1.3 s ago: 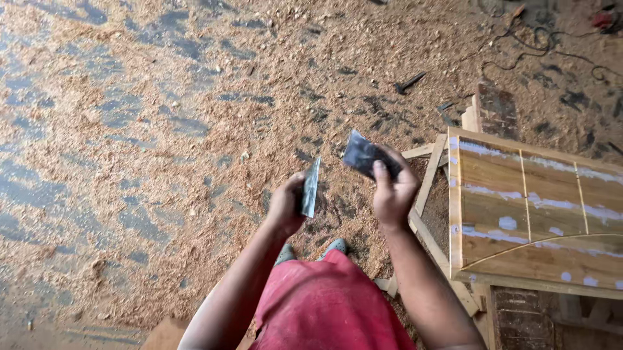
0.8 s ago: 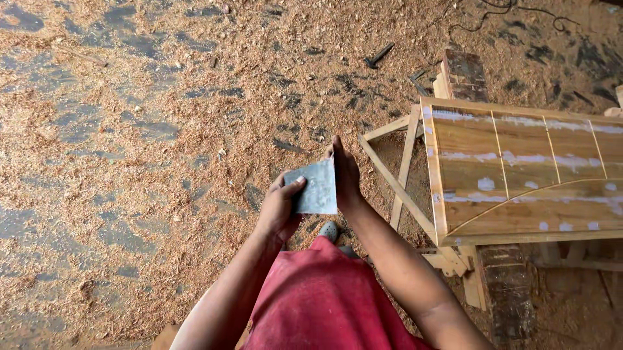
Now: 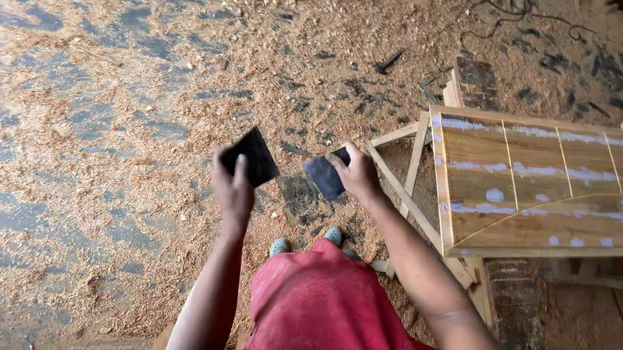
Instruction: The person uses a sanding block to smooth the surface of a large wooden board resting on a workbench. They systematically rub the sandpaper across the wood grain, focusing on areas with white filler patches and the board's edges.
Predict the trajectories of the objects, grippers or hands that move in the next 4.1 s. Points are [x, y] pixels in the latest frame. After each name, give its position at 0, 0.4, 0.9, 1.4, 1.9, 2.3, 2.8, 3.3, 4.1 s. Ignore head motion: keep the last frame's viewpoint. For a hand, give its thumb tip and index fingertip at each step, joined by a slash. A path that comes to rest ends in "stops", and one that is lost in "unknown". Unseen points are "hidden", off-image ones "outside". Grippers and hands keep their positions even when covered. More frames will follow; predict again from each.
square metal putty scraper: [251, 157] [261, 184] [253, 186] [245, 188] [278, 211] [268, 209] [254, 224] [274, 221] [283, 182]
square metal putty scraper: [327, 175] [305, 183] [301, 179] [279, 194] [267, 185] [246, 194] [232, 210] [256, 207] [247, 222]
left hand: [248, 160]/[244, 151] [268, 180]/[267, 166] [274, 189]/[276, 174] [245, 192]/[247, 184] [258, 196]/[261, 195] [240, 199]/[240, 197] [224, 217]/[224, 215] [246, 210]/[246, 208] [238, 217]/[240, 212]
right hand: [325, 162]/[336, 161] [314, 179]/[312, 177] [309, 181]/[310, 184] [291, 188]/[288, 189] [283, 188]/[282, 184] [298, 186]/[296, 180] [271, 183]/[277, 196] [290, 193]/[290, 199] [296, 174]/[297, 169]

